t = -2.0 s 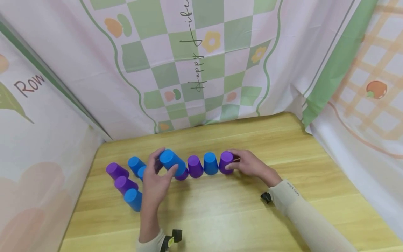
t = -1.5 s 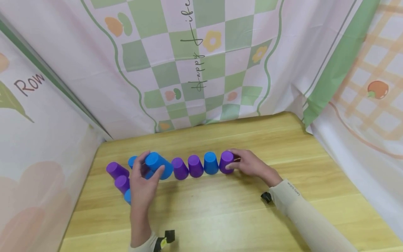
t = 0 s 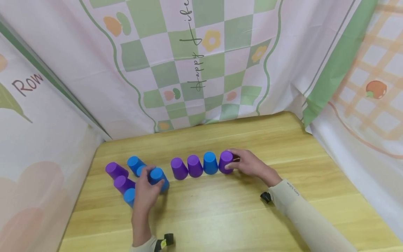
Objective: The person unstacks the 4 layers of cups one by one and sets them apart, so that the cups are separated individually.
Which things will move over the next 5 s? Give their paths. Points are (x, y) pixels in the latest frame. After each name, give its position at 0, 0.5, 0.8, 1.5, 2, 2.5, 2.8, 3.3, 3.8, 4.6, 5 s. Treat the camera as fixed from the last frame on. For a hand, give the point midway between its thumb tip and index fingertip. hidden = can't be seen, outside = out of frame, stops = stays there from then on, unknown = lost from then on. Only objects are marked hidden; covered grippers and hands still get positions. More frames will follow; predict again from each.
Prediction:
left hand: (167, 174) (167, 178) (167, 180) (168, 171) (174, 158) (185, 155) (186, 158) (187, 161) (186, 163) (185, 165) (187, 167)

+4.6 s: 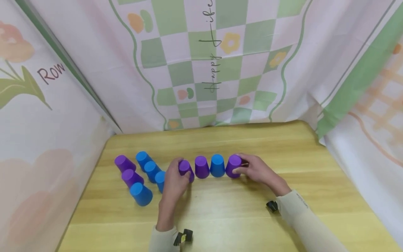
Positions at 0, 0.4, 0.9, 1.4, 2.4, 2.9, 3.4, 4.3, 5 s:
purple plastic cup: (186, 170) (186, 173) (186, 177) (179, 186) (161, 202) (154, 204) stops
left hand: (194, 166) (195, 167) (195, 171) (189, 180) (170, 198) (163, 202) (161, 202) (163, 202) (166, 195)

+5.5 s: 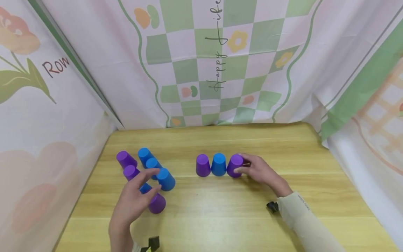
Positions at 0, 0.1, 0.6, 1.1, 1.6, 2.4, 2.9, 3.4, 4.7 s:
purple plastic cup: (203, 165) (203, 165) (203, 165) (203, 165) (204, 165) (204, 165) (204, 165) (202, 163) (186, 155)
left hand: (169, 179) (171, 177) (196, 160) (208, 154) (212, 154) (213, 160) (213, 161) (211, 160) (196, 153)

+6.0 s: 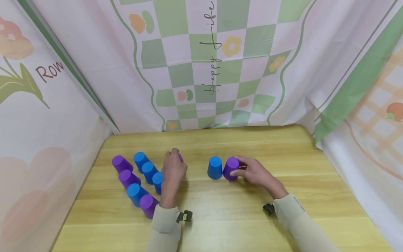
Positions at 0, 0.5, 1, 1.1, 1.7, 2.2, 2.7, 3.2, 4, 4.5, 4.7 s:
left hand: (188, 157) (188, 156) (187, 150) (187, 149) (196, 145) (206, 145) (219, 149) (229, 156) (229, 159) stops

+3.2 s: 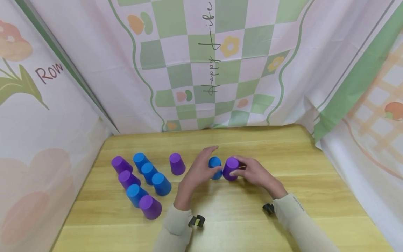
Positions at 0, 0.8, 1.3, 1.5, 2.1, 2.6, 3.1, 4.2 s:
blue plastic cup: (215, 167) (217, 167) (216, 167) (216, 168) (211, 168) (203, 168) (200, 169) (190, 173)
left hand: (228, 156) (229, 159) (229, 161) (229, 162) (223, 161) (215, 160) (212, 162) (202, 166)

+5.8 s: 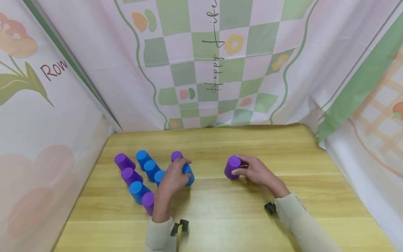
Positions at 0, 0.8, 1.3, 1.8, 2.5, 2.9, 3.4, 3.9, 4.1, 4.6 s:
purple plastic cup: (233, 167) (233, 167) (233, 167) (233, 167) (233, 167) (234, 167) (232, 167) (228, 167) (228, 168) (225, 171)
left hand: (199, 168) (204, 163) (223, 157) (238, 155) (243, 163) (245, 162) (243, 163) (239, 162) (238, 163) (236, 167)
right hand: (240, 165) (240, 165) (239, 165) (244, 166) (254, 169) (254, 172) (252, 175) (250, 177) stops

